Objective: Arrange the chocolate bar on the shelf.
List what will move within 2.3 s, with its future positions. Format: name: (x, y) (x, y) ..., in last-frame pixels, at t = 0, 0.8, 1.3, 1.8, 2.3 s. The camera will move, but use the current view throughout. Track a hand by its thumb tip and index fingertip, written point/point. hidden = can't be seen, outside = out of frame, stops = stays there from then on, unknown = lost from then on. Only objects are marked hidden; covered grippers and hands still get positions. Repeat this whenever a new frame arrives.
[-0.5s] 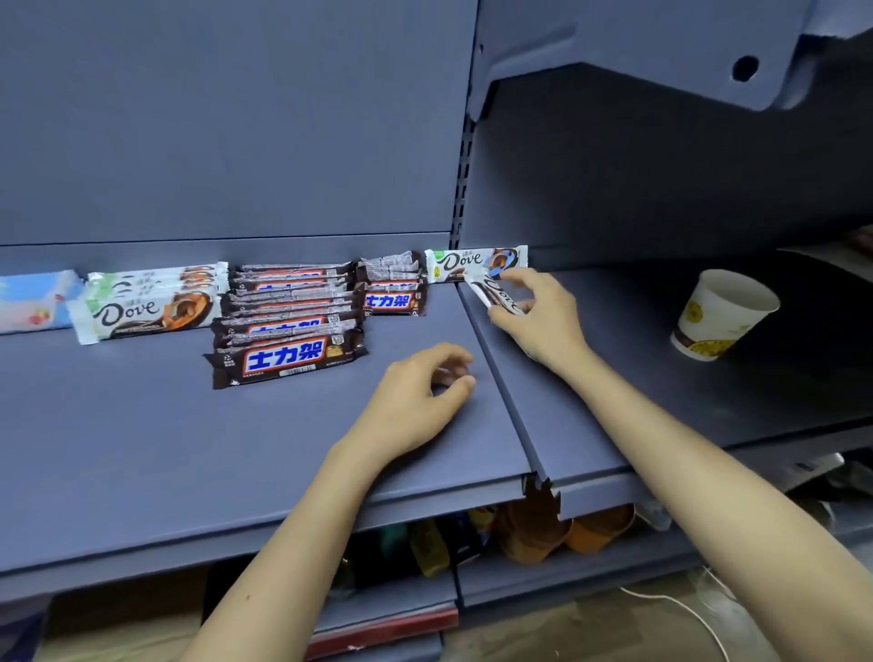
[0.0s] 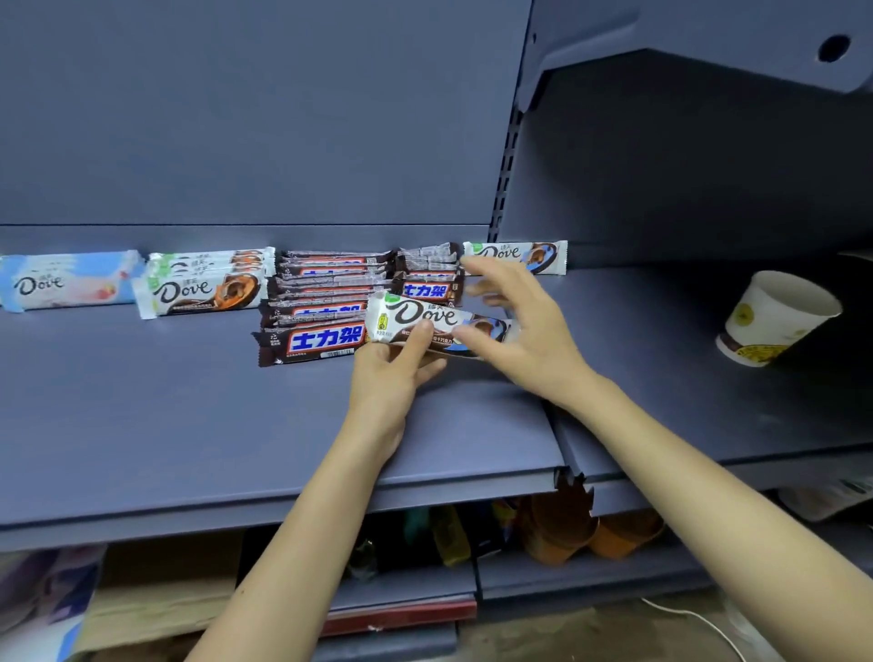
white Dove chocolate bar: (439, 325) (457, 302) (520, 263) stops
left hand: (426, 320)/(440, 315) (432, 338)/(419, 311) (452, 368)/(457, 342) (453, 367)/(464, 356) (451, 371)/(464, 362)
right hand: (455, 323)/(458, 257) (480, 290)/(473, 297) (532, 253)/(526, 256) (526, 249)/(521, 246) (514, 272)/(510, 243)

